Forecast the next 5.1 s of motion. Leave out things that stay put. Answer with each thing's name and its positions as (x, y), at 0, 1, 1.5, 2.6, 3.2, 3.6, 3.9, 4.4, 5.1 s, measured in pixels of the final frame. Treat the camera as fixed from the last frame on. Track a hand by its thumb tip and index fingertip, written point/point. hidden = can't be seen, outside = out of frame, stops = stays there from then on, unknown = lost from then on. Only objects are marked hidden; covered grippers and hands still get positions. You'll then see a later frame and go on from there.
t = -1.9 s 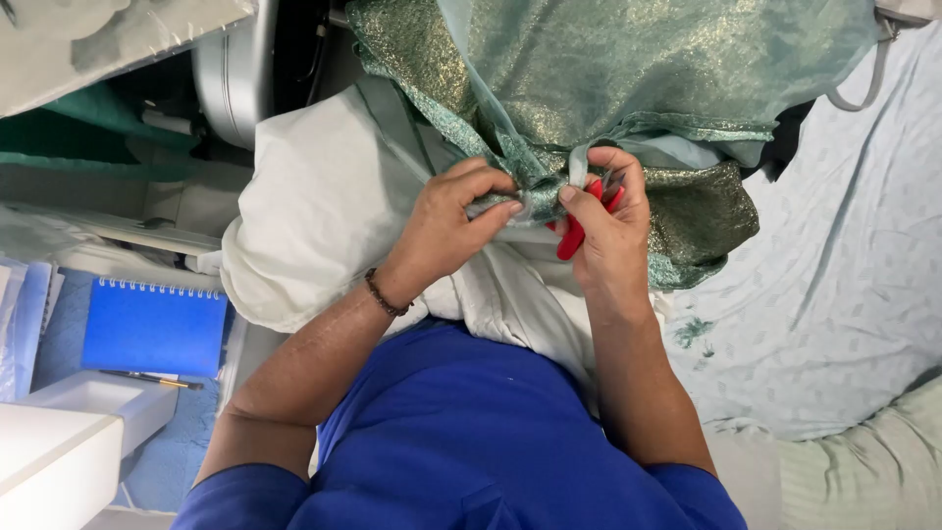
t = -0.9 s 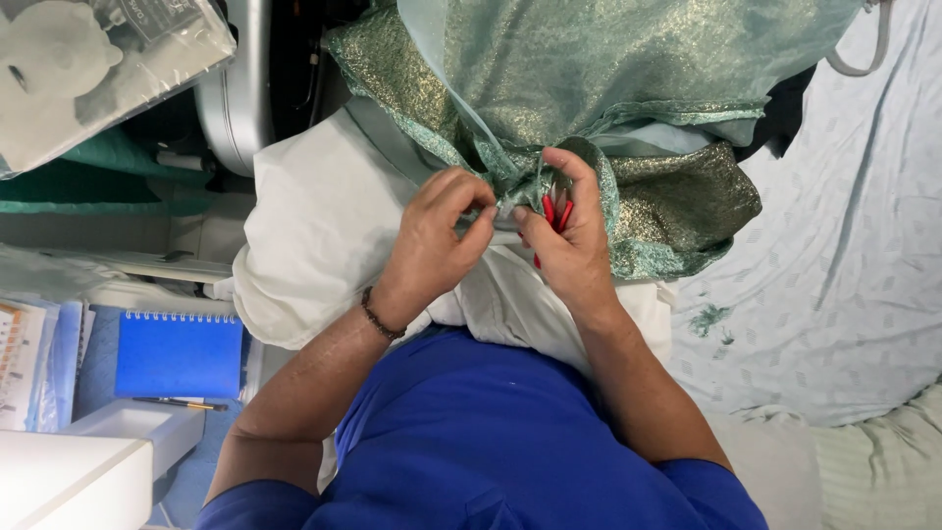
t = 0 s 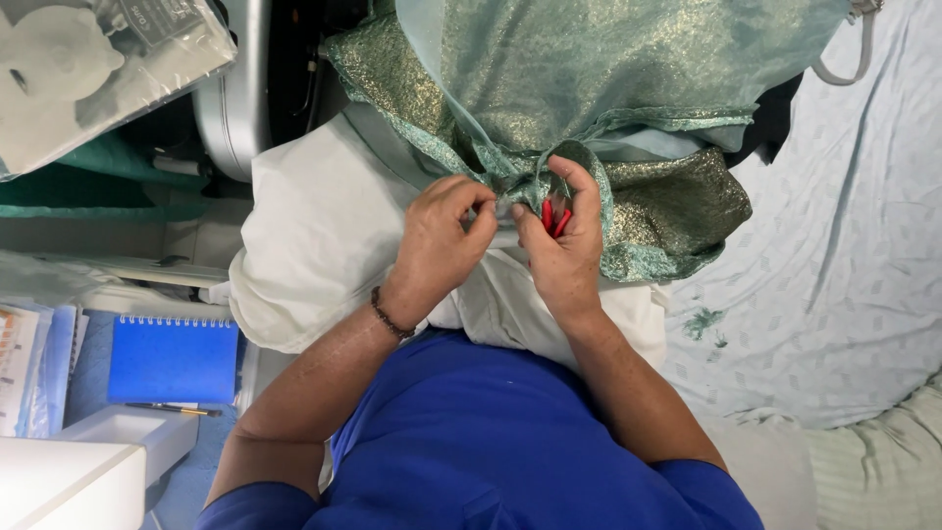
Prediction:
shimmery green and gold garment: (568, 118) (566, 120) (570, 111) (570, 147) (561, 124) (562, 142) (563, 140) (576, 144) (568, 136)
red thread snips: (556, 215) (554, 217) (564, 248) (551, 302) (662, 319) (656, 303) (592, 257) (567, 243) (554, 239)
left hand: (493, 200)/(494, 200) (491, 210)/(492, 208) (476, 201)/(480, 179) (431, 230)/(454, 255) (487, 209)/(511, 216) (508, 245)/(503, 256) (509, 278)/(518, 274) (512, 258)/(503, 275) (487, 232)/(480, 212)
right hand: (519, 211)/(551, 165) (519, 217)/(549, 167) (522, 244)/(567, 173) (543, 303)/(534, 274) (647, 269)/(633, 275) (626, 277)/(628, 264) (562, 238)/(561, 232) (538, 241)/(534, 230) (526, 234)/(521, 234)

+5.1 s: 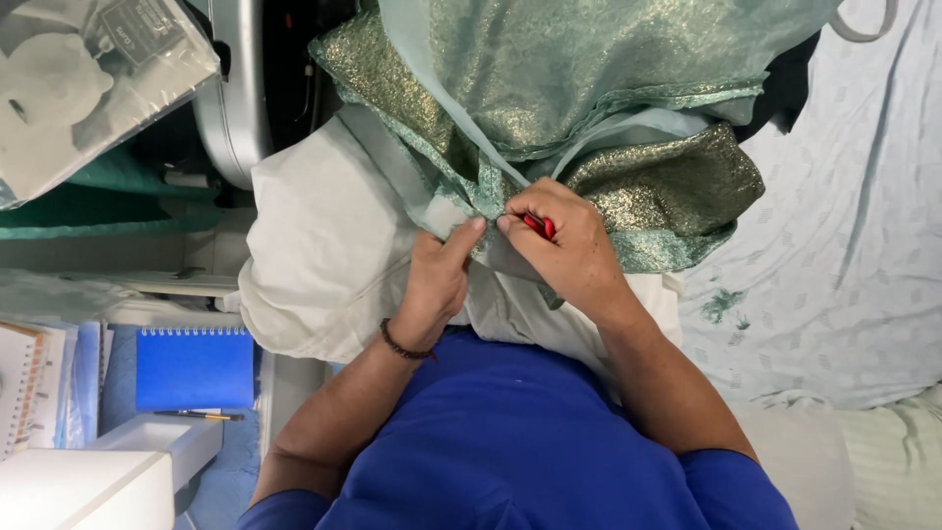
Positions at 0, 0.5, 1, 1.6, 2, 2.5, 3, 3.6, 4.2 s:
red thread snips: (539, 225) (555, 216) (544, 216) (527, 238) (527, 240) (530, 241) (527, 241) (545, 212) (547, 227)
left hand: (481, 222)/(474, 203) (488, 221)/(482, 204) (487, 227)/(486, 219) (483, 229)/(486, 225) (487, 229)/(488, 223) (483, 230)/(489, 229) (485, 233)/(488, 225) (490, 235)/(488, 225) (480, 235)/(480, 225)
right hand: (510, 222)/(505, 222) (515, 214)/(512, 215) (510, 220)/(506, 219) (520, 246)/(511, 230) (521, 255)/(511, 220) (522, 252)/(513, 221) (523, 251)/(512, 222) (523, 228)/(525, 196) (525, 234)/(525, 204)

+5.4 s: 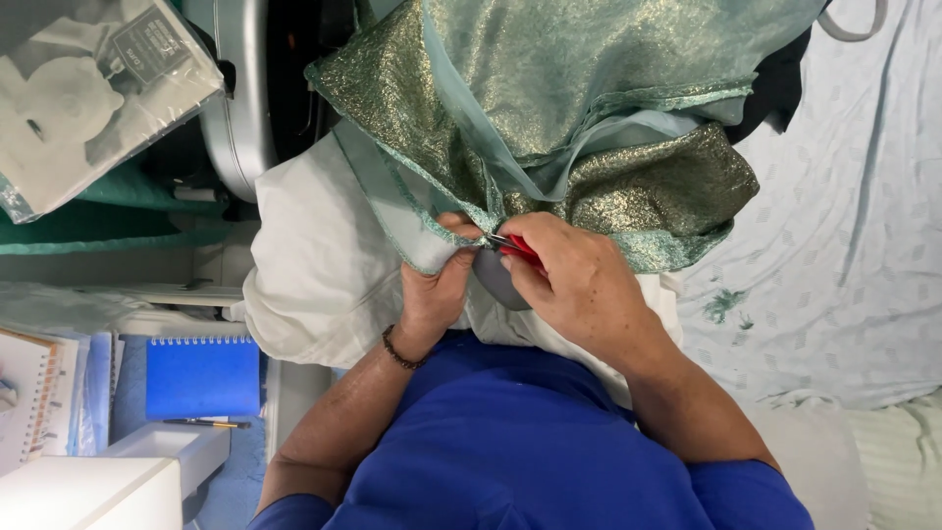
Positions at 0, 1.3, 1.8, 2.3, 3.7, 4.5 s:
shimmery green and gold garment: (548, 118) (547, 119) (543, 114) (548, 115) (552, 111) (527, 125)
red thread snips: (517, 249) (555, 224) (529, 211) (512, 248) (444, 141) (742, 219)
left hand: (476, 242)/(479, 230) (477, 243)/(480, 231) (478, 242)/(478, 233) (476, 239)/(474, 231) (479, 250)/(487, 242) (462, 240)/(459, 232)
right hand: (508, 256)/(502, 231) (531, 227)/(538, 199) (509, 223)/(516, 196) (500, 256)/(492, 231) (421, 167)/(422, 170) (701, 220)/(704, 213)

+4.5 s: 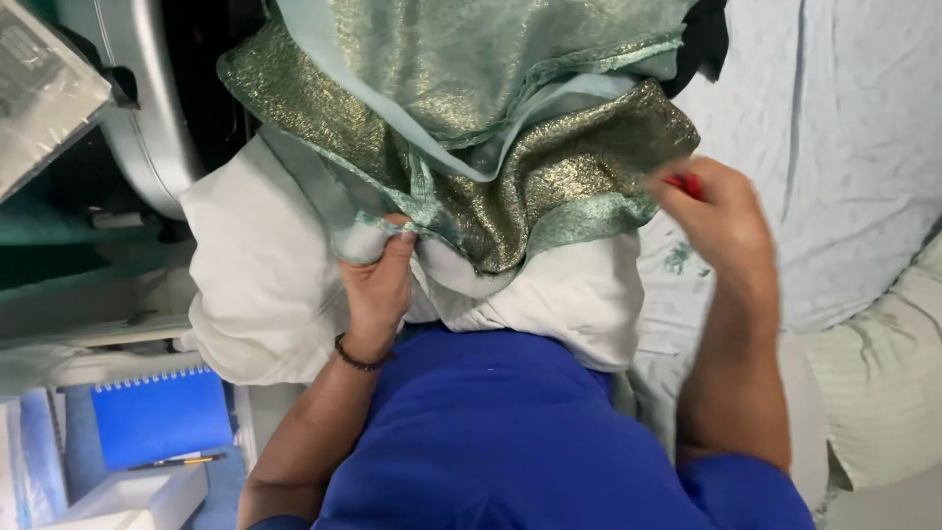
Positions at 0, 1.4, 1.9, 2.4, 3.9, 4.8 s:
shimmery green and gold garment: (464, 106) (465, 117) (489, 104) (471, 83) (459, 90) (467, 95)
red thread snips: (684, 184) (492, 247) (564, 250) (615, 229) (519, 203) (513, 201)
left hand: (411, 232)/(407, 224) (434, 226)/(419, 205) (478, 194)/(462, 180) (361, 184)/(353, 178) (481, 182)/(445, 154) (482, 188)/(446, 156)
right hand: (646, 189)/(649, 181) (482, 260)/(477, 223) (517, 285)/(548, 210) (594, 250)/(600, 178) (516, 204)/(508, 173) (507, 203)/(499, 179)

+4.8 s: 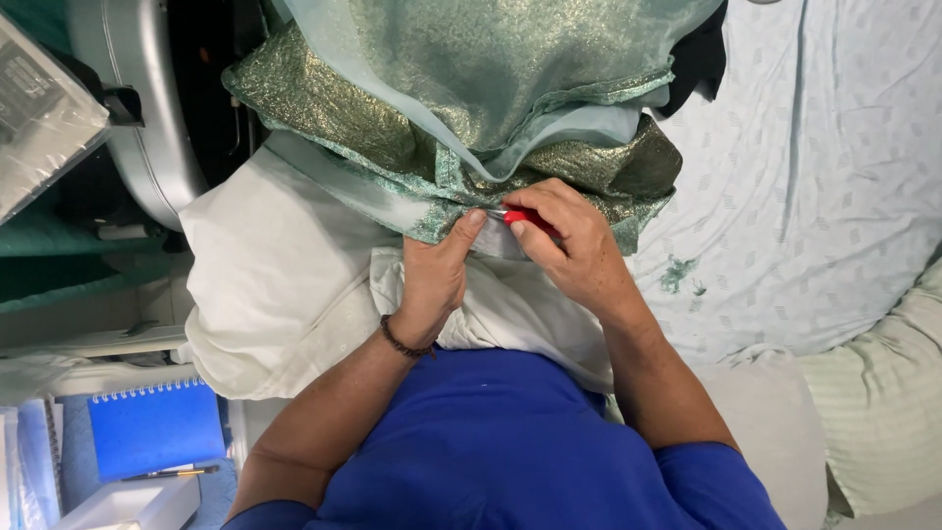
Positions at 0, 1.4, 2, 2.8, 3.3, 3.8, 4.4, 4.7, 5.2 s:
red thread snips: (520, 218) (512, 215) (509, 217) (505, 215) (502, 215) stops
right hand: (514, 220)/(507, 196) (504, 218)/(499, 195) (503, 218)/(497, 196) (500, 217)/(493, 198) (497, 219)/(490, 198) stops

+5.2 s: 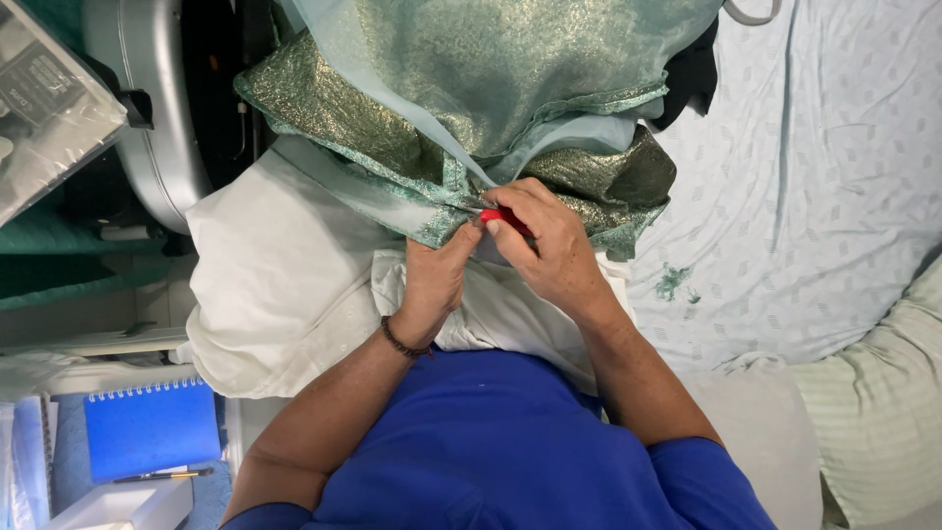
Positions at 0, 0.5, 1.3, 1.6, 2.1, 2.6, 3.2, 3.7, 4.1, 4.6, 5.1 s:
left hand: (485, 216)/(459, 185) (485, 218)/(459, 184) (486, 220)/(469, 190) (488, 220)/(472, 190) (485, 224)/(478, 197) (483, 226)/(475, 204) (493, 229)/(494, 226) (498, 217)/(491, 232) (486, 229)/(489, 219) (496, 214)/(482, 207) (478, 207)/(467, 196)

